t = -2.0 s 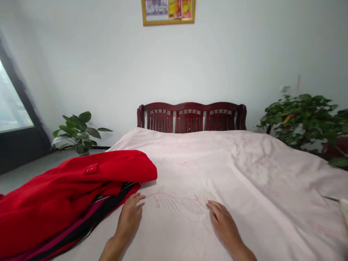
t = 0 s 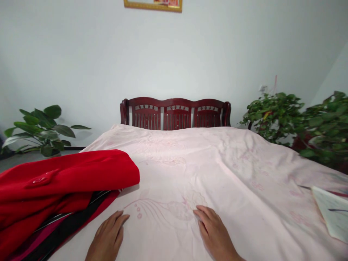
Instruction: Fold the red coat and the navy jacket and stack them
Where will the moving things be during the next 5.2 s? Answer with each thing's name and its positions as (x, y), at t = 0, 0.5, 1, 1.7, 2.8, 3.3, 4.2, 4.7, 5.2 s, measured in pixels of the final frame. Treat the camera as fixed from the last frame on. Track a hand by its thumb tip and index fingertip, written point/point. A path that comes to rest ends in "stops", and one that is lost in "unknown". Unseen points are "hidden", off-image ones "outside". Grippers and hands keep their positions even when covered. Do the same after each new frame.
red coat: (54, 188) (54, 188) (54, 188) (54, 188) hidden (89, 170) (173, 205) (212, 199) (202, 197)

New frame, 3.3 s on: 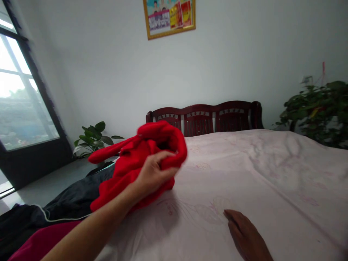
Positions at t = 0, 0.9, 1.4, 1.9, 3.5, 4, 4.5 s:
red coat: (139, 167) (200, 206) (244, 209) (231, 205) (213, 205) (212, 199) (210, 203)
left hand: (174, 169)/(174, 161) (159, 211)/(161, 196) (170, 178)/(167, 179) (192, 168)/(190, 174) (157, 181)/(152, 175) (145, 153)/(144, 145) unknown
right hand: (231, 220)/(226, 212) (247, 168)/(238, 152) (311, 196)/(327, 190) (318, 213)/(312, 217) unknown

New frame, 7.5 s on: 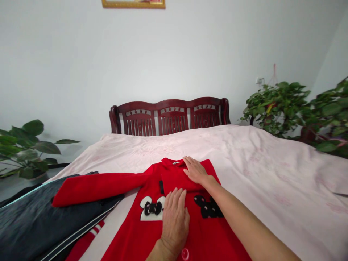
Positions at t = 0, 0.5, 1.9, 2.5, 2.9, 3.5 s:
red coat: (177, 210) (180, 210) (179, 213) (181, 223) (181, 223) (183, 253)
left hand: (181, 209)/(186, 190) (176, 176)/(171, 170) (149, 171)/(151, 173) (154, 191)/(164, 177) (102, 243)/(122, 231) outside
right hand: (186, 170)/(184, 159) (186, 175)/(183, 170) (170, 187)/(171, 179) (193, 193)/(189, 178) (261, 243)/(239, 227) outside

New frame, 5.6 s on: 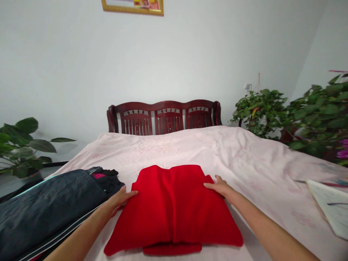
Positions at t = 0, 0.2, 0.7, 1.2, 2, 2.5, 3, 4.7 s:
red coat: (173, 207) (171, 207) (212, 145) (232, 183) (238, 169) (237, 172) stops
left hand: (140, 188)/(134, 188) (145, 188)/(143, 194) (172, 157)/(168, 146) (190, 199)/(198, 186) (215, 185)/(209, 172) (180, 224)/(182, 207) (132, 260)/(135, 232) unknown
right hand: (205, 182)/(210, 177) (204, 185)/(202, 187) (255, 149)/(257, 140) (274, 178)/(268, 171) (232, 181)/(219, 169) (234, 192)/(227, 175) (201, 220)/(195, 206) (199, 216)/(196, 204)

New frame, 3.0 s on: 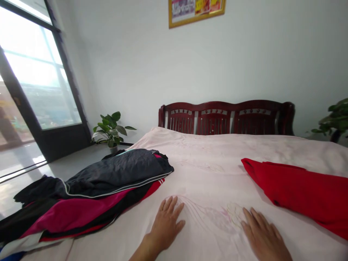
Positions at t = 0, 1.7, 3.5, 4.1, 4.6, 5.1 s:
navy jacket with teal panels: (109, 176) hidden (221, 217) (203, 222) (198, 221) (197, 207)

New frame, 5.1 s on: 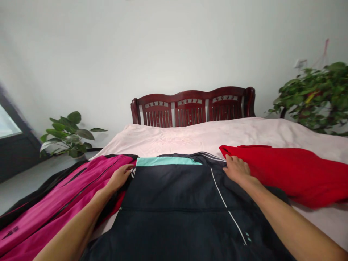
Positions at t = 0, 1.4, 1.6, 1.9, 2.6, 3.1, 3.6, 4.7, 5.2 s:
red coat: (288, 172) (315, 170) (303, 168) stops
navy jacket with teal panels: (182, 207) (192, 212) (192, 212) (192, 212) (189, 221) (196, 230) (196, 230) (188, 199) (189, 210)
right hand: (226, 165)/(226, 157) (258, 169)/(248, 167) (253, 170)/(248, 167) (244, 199)/(235, 186) outside outside (248, 211)/(238, 211) (228, 170)/(228, 168) (229, 167)/(230, 168)

